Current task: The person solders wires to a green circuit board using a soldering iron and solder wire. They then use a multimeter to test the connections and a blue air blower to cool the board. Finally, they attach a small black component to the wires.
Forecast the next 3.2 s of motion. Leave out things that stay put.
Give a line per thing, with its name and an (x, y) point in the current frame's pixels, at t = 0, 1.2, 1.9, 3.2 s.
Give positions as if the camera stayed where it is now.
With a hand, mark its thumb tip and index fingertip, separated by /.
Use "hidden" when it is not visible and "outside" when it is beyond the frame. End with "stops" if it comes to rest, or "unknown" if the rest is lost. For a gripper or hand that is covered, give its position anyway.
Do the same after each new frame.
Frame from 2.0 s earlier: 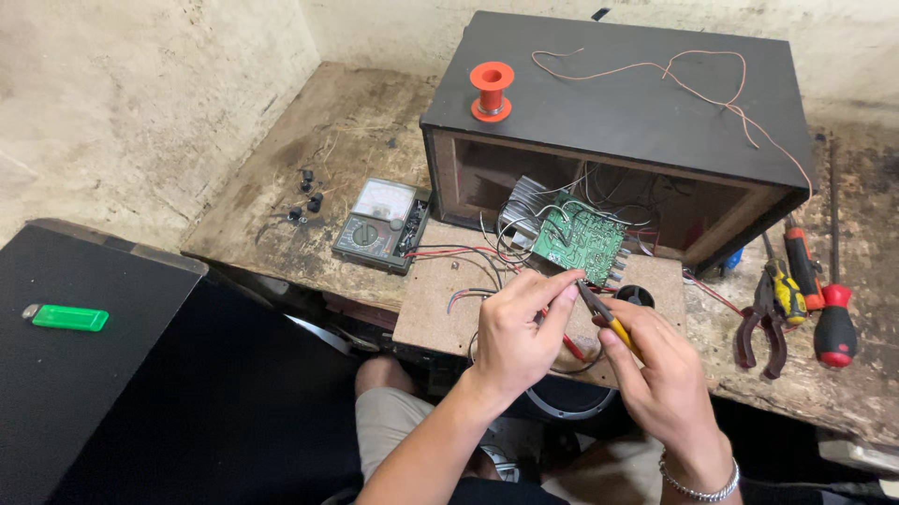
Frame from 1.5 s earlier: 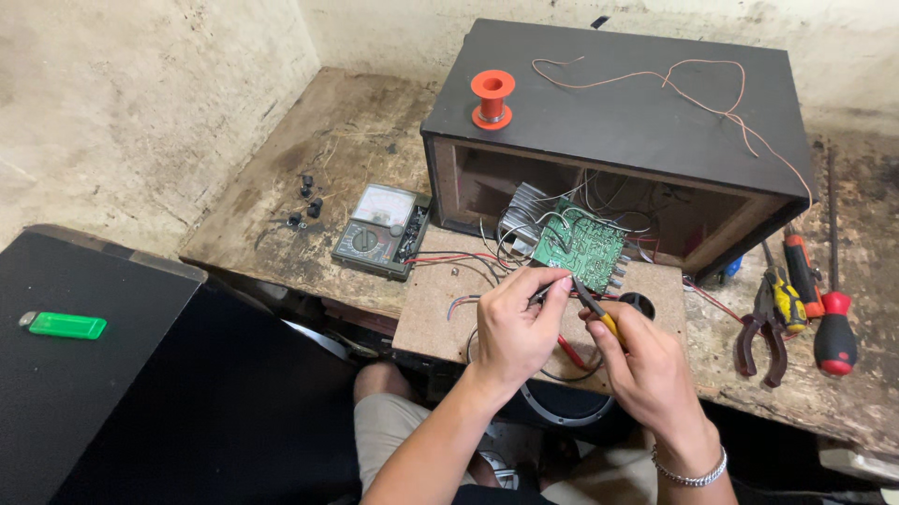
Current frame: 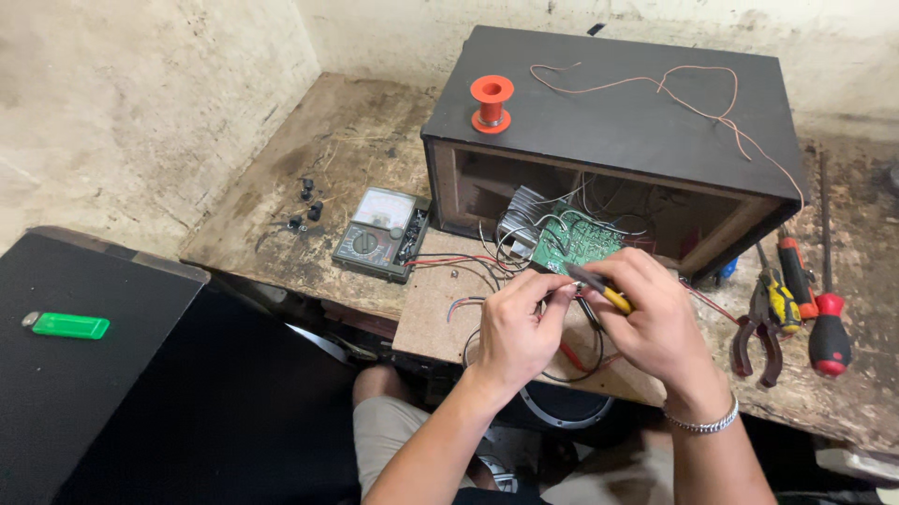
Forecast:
yellow-handled cutting pliers: (601, 288) (877, 279) (694, 304) (722, 314)
white and black wire bundle: (551, 296) (533, 262) (529, 267) (472, 234)
left hand: (566, 288)/(572, 287) (556, 253)/(557, 250) (548, 260)/(547, 257) (489, 225)/(488, 218)
right hand: (585, 292)/(581, 273) (873, 242)/(848, 259) (709, 289)/(735, 268) (475, 115)/(501, 95)

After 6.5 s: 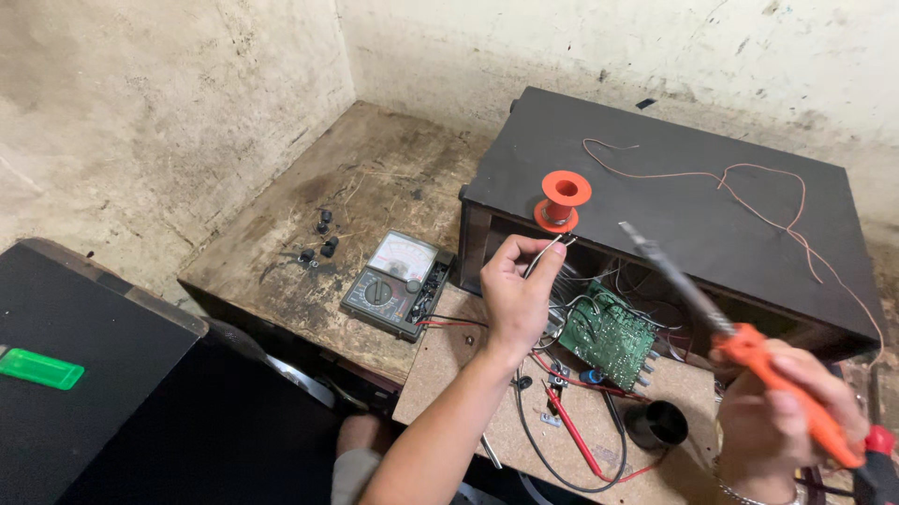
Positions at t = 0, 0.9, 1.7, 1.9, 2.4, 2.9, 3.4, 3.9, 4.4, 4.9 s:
orange soldering iron: (744, 348) (683, 335) (688, 333) (686, 332) (679, 330) (681, 330) (686, 329) (699, 332) (685, 332) (679, 328)
right hand: (793, 391)/(789, 363) (708, 369)/(713, 342) (717, 369)/(723, 343) (715, 368)/(717, 342) (704, 365)/(707, 340) (709, 365)/(712, 340) (714, 367)/(716, 341) (727, 374)/(733, 345) (709, 372)/(714, 344) (701, 365)/(708, 340)

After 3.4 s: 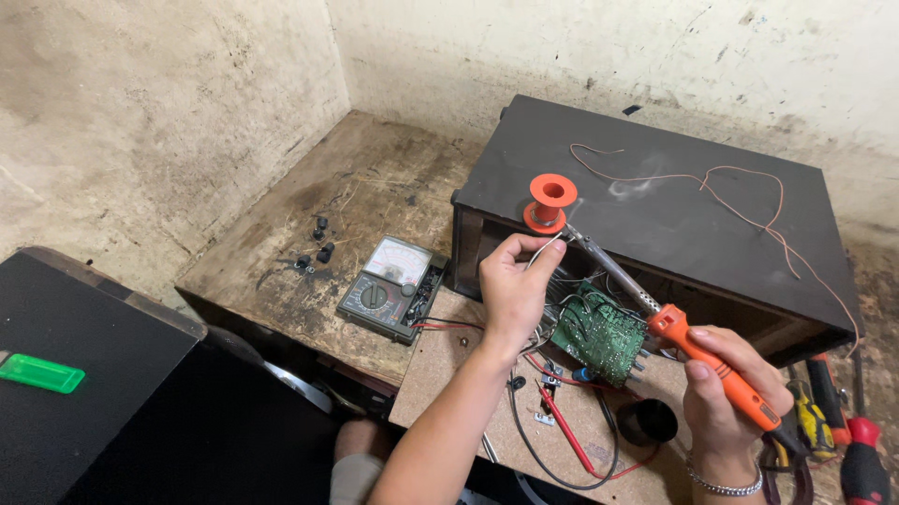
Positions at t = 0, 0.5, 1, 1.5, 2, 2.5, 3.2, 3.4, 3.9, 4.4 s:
orange soldering iron: (671, 325) (684, 329) (671, 329) (665, 324) (658, 322) (657, 321) (712, 326) (736, 326) (759, 354) (813, 429)
white and black wire bundle: (539, 252) (533, 263) (529, 257) (529, 256) (526, 257) (526, 256) (543, 270) (557, 331) (524, 349) (544, 372)
left hand: (558, 243)/(550, 251) (550, 242)/(552, 259) (546, 233)/(543, 250) (548, 231)/(544, 251) (546, 229)/(542, 250) (547, 230)/(543, 250) (559, 262)/(554, 261) (586, 319)/(574, 307) (553, 332)/(548, 322) (557, 371)/(548, 364)
right hand: (699, 361)/(701, 337) (711, 368)/(718, 340) (694, 366)/(699, 339) (686, 360)/(693, 335) (676, 358)/(682, 331) (673, 355)/(681, 332) (731, 379)/(743, 342) (758, 383)/(767, 339) (780, 429)/(793, 369) outside/(840, 460)

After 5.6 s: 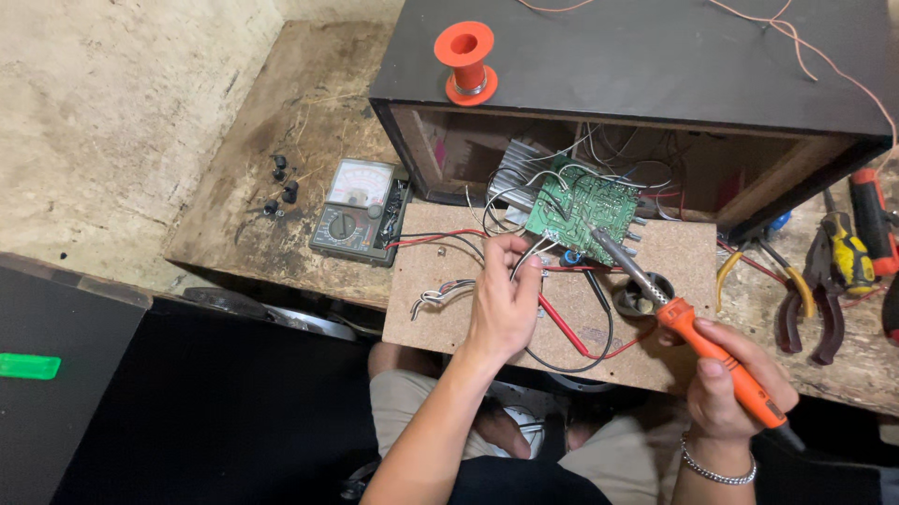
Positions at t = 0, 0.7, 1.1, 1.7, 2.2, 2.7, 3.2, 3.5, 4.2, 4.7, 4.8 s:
orange soldering iron: (678, 318) (679, 318) (679, 319) (687, 318) (685, 320) (670, 320) (661, 313) stops
white and black wire bundle: (524, 261) (536, 262) (535, 268) (540, 302) stops
left hand: (535, 260)/(523, 247) (539, 266)/(541, 258) (549, 269)/(542, 264) (546, 262)/(549, 270) (549, 255)/(544, 264) (551, 259)/(545, 270) stops
right hand: (711, 360)/(710, 327) (711, 360)/(711, 325) (713, 359)/(712, 326) (720, 362)/(717, 327) (717, 362)/(718, 329) (704, 354)/(704, 324) (692, 337)/(692, 314) (686, 333)/(682, 313) (687, 337)/(683, 317) stops

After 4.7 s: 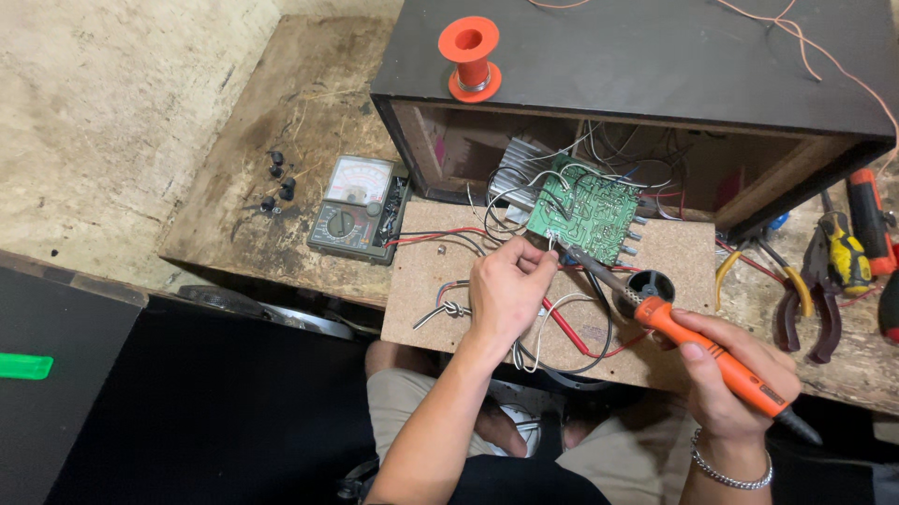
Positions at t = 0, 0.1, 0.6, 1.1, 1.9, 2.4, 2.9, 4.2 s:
orange soldering iron: (657, 314) (660, 314) (657, 315) (678, 323) (689, 332) (685, 328) (672, 317) (650, 310)
right hand: (690, 337)/(686, 316) (691, 338)/(689, 315) (688, 341)/(689, 318) (715, 354)/(713, 326) (727, 368)/(730, 335) (723, 364)/(723, 331) (707, 345)/(709, 317) (678, 332)/(674, 312)

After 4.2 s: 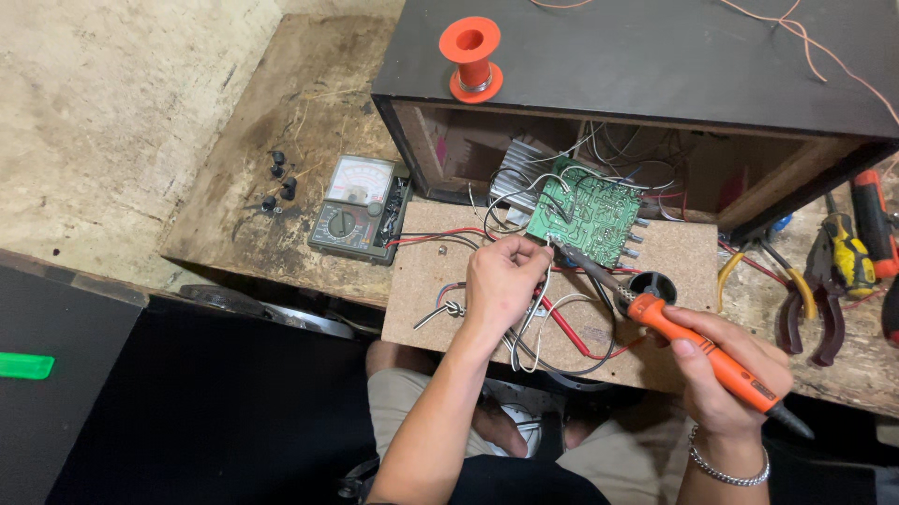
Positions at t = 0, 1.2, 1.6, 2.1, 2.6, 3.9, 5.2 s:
orange soldering iron: (652, 311) (652, 310) (651, 310) (679, 316) (701, 325) (728, 339) (665, 321)
white and black wire bundle: (535, 302) (536, 300) (535, 299) (535, 299) (535, 300) (549, 284) (550, 267)
left hand: (548, 251)/(544, 263) (547, 250)/(545, 263) (548, 249)/(545, 262) (547, 248)/(545, 260) (547, 248)/(544, 262) (570, 260)/(552, 258) (554, 269)/(545, 280)
right hand: (681, 333)/(677, 313) (684, 333)/(679, 313) (680, 333)/(677, 313) (715, 347)/(714, 320) (743, 361)/(740, 329) (772, 381)/(769, 344) (700, 348)/(698, 323)

